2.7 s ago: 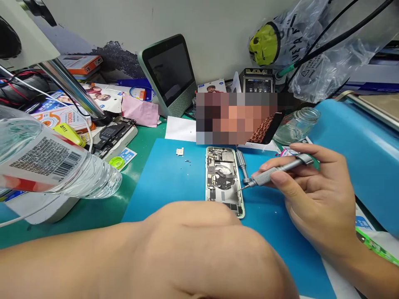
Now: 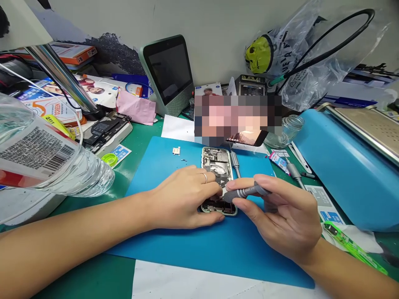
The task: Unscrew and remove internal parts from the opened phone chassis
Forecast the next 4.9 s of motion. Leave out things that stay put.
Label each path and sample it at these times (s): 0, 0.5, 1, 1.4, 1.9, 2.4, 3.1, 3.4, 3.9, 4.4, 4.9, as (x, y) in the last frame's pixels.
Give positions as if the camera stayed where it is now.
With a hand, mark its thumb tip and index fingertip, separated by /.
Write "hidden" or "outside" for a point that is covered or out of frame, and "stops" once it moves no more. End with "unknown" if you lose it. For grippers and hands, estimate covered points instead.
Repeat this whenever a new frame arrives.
gray precision screwdriver: (243, 193) (241, 194) (229, 193) (234, 191) stops
right hand: (237, 201)/(255, 176) (239, 211)/(256, 182) (231, 200)/(240, 181) (235, 202)/(246, 179) (246, 202)/(241, 185) (250, 199)/(244, 185) (251, 199)/(243, 185) (250, 197)/(244, 183) (248, 199)/(247, 183) (247, 198)/(245, 184) (248, 197)/(248, 183)

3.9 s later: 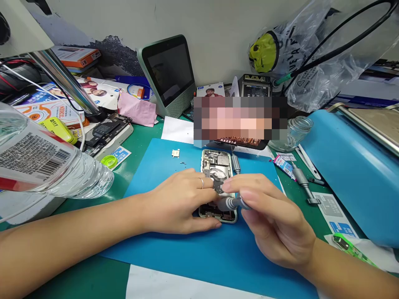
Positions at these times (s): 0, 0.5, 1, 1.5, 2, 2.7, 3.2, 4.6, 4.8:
left hand: (221, 224)/(216, 207) (221, 223)/(214, 206) (221, 224)/(217, 205) (221, 223)/(215, 207) (221, 222)/(216, 206) (228, 228)/(208, 198) (226, 229)/(211, 207) (228, 212)/(215, 207) (226, 218)/(222, 208)
right hand: (246, 208)/(241, 195) (245, 207)/(240, 195) (246, 206)/(244, 194) (237, 206)/(238, 191) (239, 209)/(235, 198) (238, 208)/(239, 196) (238, 210)/(241, 197) (230, 211)/(232, 198) (230, 208)/(233, 195)

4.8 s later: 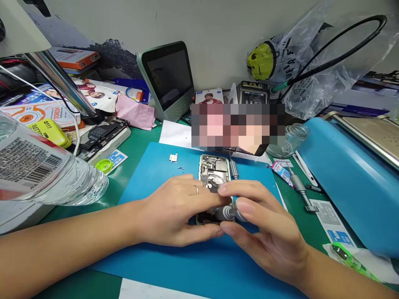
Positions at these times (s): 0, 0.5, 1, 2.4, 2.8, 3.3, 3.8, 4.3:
gray precision screwdriver: (228, 213) (230, 211) (231, 212) (233, 208) (241, 209) (245, 206) (243, 205) (241, 204)
left hand: (224, 227)/(220, 217) (226, 236)/(218, 208) (225, 247)/(220, 210) (223, 236)/(203, 214) (218, 219)/(215, 213) (219, 227)/(219, 215) stops
right hand: (228, 217)/(232, 205) (241, 230)/(243, 200) (265, 246)/(244, 203) (232, 215)/(246, 195) (238, 214)/(264, 193) (238, 212)/(256, 187) (237, 211)/(255, 184) (235, 208)/(251, 183)

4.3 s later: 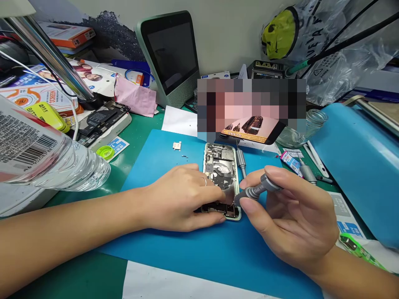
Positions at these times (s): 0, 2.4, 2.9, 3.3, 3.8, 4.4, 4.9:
gray precision screwdriver: (254, 193) (276, 203) (274, 219) (275, 211) stops
left hand: (224, 217)/(226, 204) (231, 291)/(234, 221) (233, 293)/(234, 221) stops
right hand: (244, 197)/(270, 169) (262, 201)/(270, 195) (265, 218)/(257, 200) (264, 210)/(262, 198) (265, 206)/(261, 191) (265, 208)/(260, 196) (266, 206)/(255, 198)

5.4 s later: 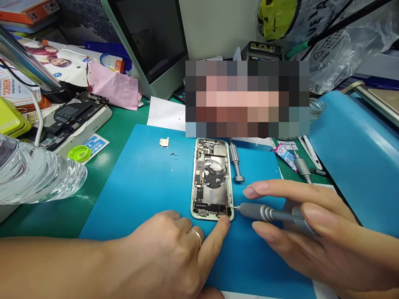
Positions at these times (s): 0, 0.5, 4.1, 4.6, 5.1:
gray precision screwdriver: (274, 212) (276, 212) (271, 212) (278, 209) (277, 204)
left hand: (224, 297)/(226, 221) (200, 259)/(224, 223) unknown

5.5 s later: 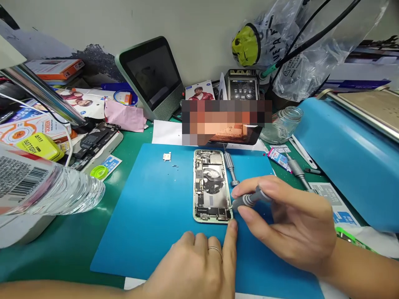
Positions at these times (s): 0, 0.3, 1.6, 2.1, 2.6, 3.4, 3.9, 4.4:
gray precision screwdriver: (251, 200) (252, 195) (267, 184) (268, 188) (266, 189) (279, 215) (254, 223) (266, 233)
left hand: (256, 295)/(232, 221) (221, 255)/(232, 222) (235, 253)/(232, 225) (220, 221)/(226, 211) (217, 218)/(223, 219) (211, 201)/(217, 200) (211, 199)/(222, 198) (217, 203)/(225, 203)
right hand: (246, 204)/(262, 183) (245, 202)/(256, 173) (255, 190)/(279, 159) (255, 195)/(283, 163) (255, 194)/(279, 163) (252, 210)/(256, 198) (232, 213)/(231, 214) (240, 215)/(236, 217)

